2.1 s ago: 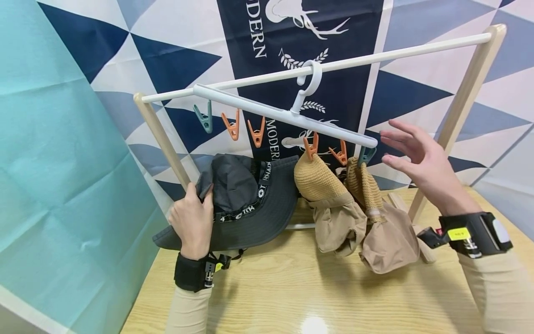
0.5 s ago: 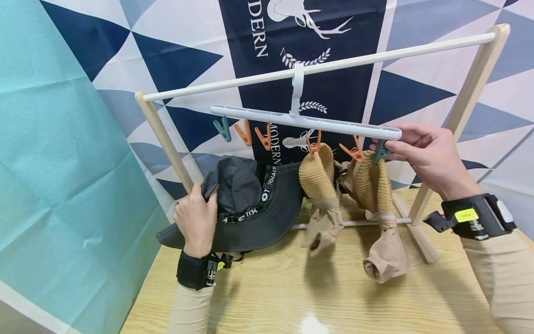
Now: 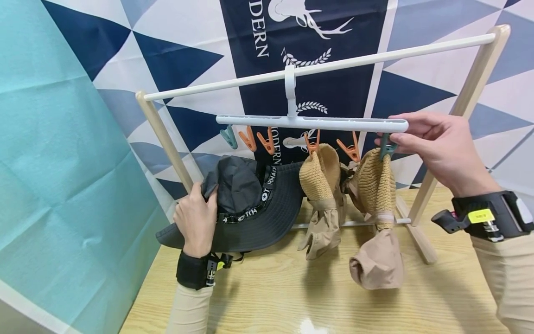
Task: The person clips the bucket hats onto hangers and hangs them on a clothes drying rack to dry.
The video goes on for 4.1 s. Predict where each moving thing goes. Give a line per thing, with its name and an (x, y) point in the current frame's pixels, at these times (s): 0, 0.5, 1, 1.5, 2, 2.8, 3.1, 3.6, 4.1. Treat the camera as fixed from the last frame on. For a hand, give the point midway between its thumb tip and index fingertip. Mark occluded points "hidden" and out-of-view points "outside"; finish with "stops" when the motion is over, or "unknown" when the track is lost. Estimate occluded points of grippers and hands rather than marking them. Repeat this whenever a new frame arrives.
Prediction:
black bucket hat: (244, 203) (243, 203) (240, 202) (235, 201) stops
pale blue clip hanger: (293, 122) (294, 122) (292, 127) (290, 130) (291, 126) (280, 120) stops
right hand: (400, 128) (400, 139) (388, 156) (376, 164) (378, 170) (362, 174) stops

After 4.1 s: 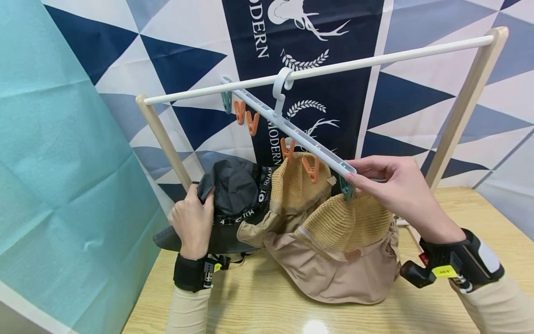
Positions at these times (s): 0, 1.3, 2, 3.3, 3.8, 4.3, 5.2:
right hand: (355, 172) (462, 139) (440, 139) (459, 160) (467, 158) unknown

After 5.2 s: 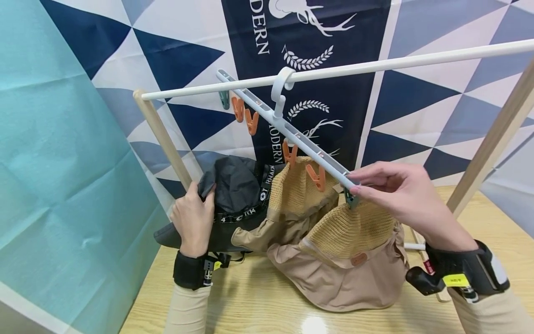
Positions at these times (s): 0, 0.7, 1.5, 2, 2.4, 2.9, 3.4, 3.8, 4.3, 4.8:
black bucket hat: (237, 198) (241, 201) (240, 201) (243, 196) (247, 191) (259, 182) (271, 179) (276, 176) (283, 169) (287, 167)
pale blue clip hanger: (279, 122) (317, 121) (309, 120) stops
left hand: (216, 187) (216, 186) (216, 187) (218, 182) (226, 173) (243, 158) (260, 154) (270, 149) (284, 144) (287, 148)
right hand: (360, 184) (427, 179) (389, 196) (403, 180) (410, 162) (375, 134) (354, 131) (338, 131) (324, 138) (329, 135)

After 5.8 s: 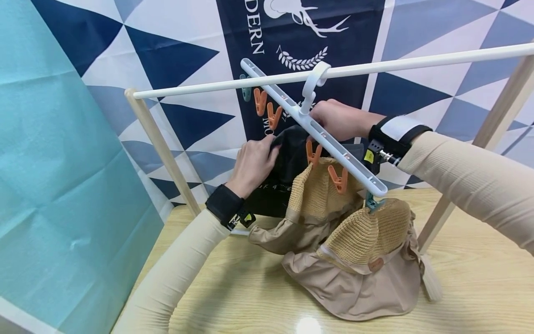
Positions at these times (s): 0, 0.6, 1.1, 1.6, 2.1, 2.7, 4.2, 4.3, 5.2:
black bucket hat: (284, 169) (276, 172) (274, 176) stops
left hand: (285, 147) (270, 150) (268, 154) (267, 155) (269, 155) (269, 155) (268, 153) (268, 153) (280, 146)
right hand: (317, 137) (314, 115) (292, 111) (285, 111) (280, 108) (283, 114) (292, 123) (292, 122) (288, 120)

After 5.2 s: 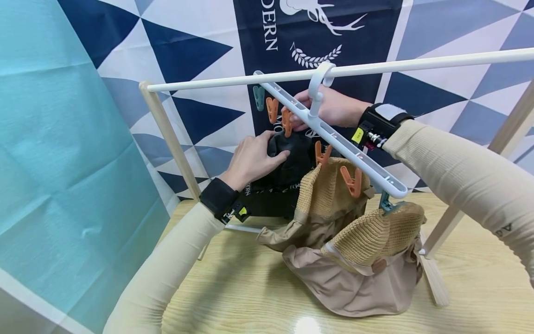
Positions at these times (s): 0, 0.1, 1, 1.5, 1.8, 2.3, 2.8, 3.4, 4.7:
left hand: (289, 144) (290, 148) (285, 147) (286, 147) (284, 148) (285, 146) (287, 140) (285, 138) (280, 161)
right hand: (299, 118) (300, 119) (301, 117) (302, 117) (301, 118) (299, 119) (300, 119) (299, 119) (307, 110)

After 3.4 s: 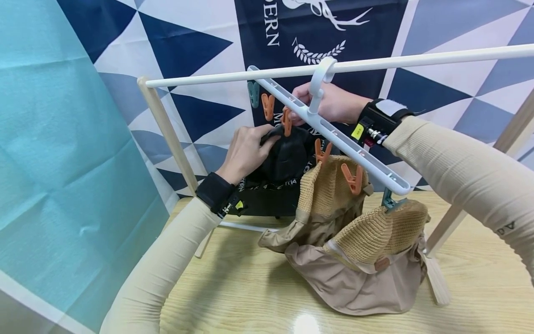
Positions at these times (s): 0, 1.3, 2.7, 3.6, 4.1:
left hand: (286, 136) (281, 159) stops
right hand: (301, 117) (309, 107) (368, 97) (405, 133) (402, 177)

